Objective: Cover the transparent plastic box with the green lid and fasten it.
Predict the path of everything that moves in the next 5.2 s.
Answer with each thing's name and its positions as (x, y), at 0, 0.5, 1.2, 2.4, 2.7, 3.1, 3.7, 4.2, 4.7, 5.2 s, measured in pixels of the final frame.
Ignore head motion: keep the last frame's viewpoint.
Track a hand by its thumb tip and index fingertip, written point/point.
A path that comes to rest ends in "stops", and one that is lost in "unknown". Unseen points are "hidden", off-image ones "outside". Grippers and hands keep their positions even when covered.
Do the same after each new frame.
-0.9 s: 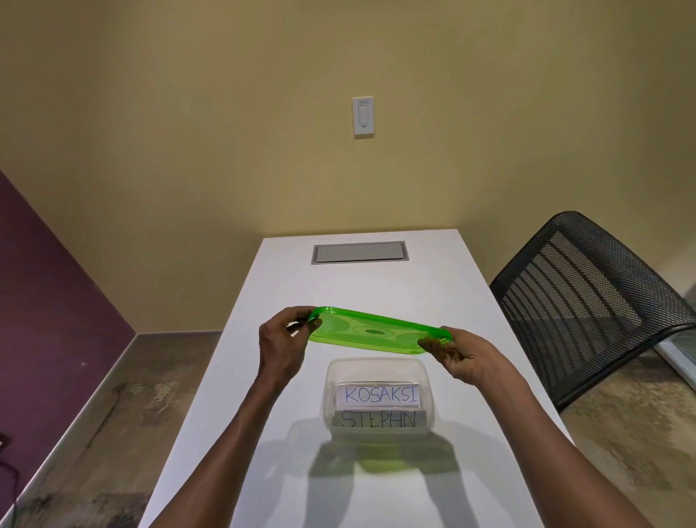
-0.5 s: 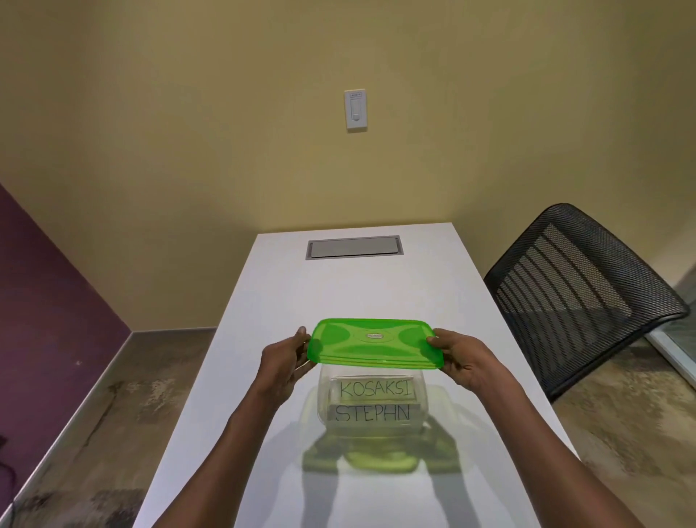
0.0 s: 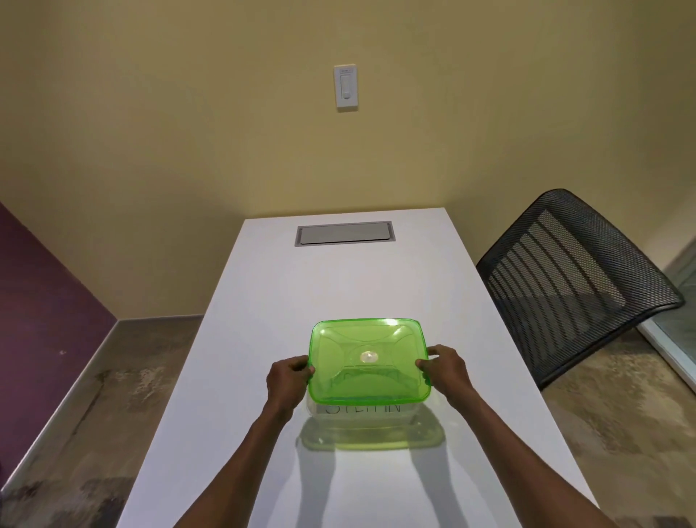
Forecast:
green plastic lid: (369, 360) (363, 372) (363, 375) stops
left hand: (312, 372)/(320, 360) (307, 384)/(313, 385) (310, 386)/(314, 382) (313, 399)/(302, 371) (390, 389)/(363, 349) (395, 393)/(376, 358) (395, 393)/(380, 358) (354, 366)/(311, 358) (353, 373)/(305, 356) (355, 372)/(306, 354)
right hand: (415, 365)/(425, 356) (404, 381)/(414, 383) (405, 383)/(415, 386) (406, 385)/(420, 395) (406, 344)/(417, 364) (401, 344)/(412, 353) (404, 344)/(411, 355) (357, 338)/(358, 334) (310, 348)/(325, 352) (314, 347)/(328, 349)

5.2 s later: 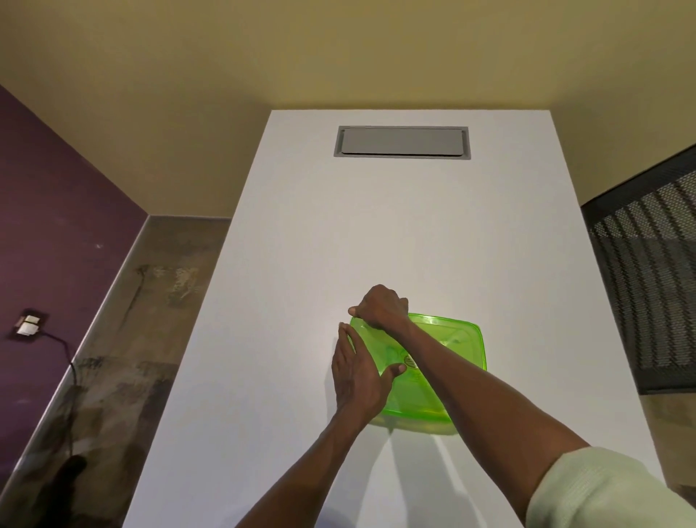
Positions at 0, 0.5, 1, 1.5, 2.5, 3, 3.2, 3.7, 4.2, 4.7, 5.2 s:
left hand: (405, 359)/(343, 323) (368, 355)/(338, 333) (349, 396)/(347, 390) (350, 393)/(348, 387) (455, 409)/(428, 360) (452, 417)/(424, 365) (451, 403)/(423, 344) (453, 402)/(431, 329) (455, 398)/(427, 328) (405, 349)/(382, 312) (409, 356)/(385, 318)
right hand: (352, 310)/(370, 313) (380, 339)/(384, 328) (358, 395)/(362, 398) (365, 413)/(364, 400) (472, 412)/(483, 410) (469, 406)/(492, 412) (473, 356)/(500, 375) (461, 322)/(479, 330) (466, 321)/(475, 322) (432, 354)/(455, 321) (421, 358)/(451, 325)

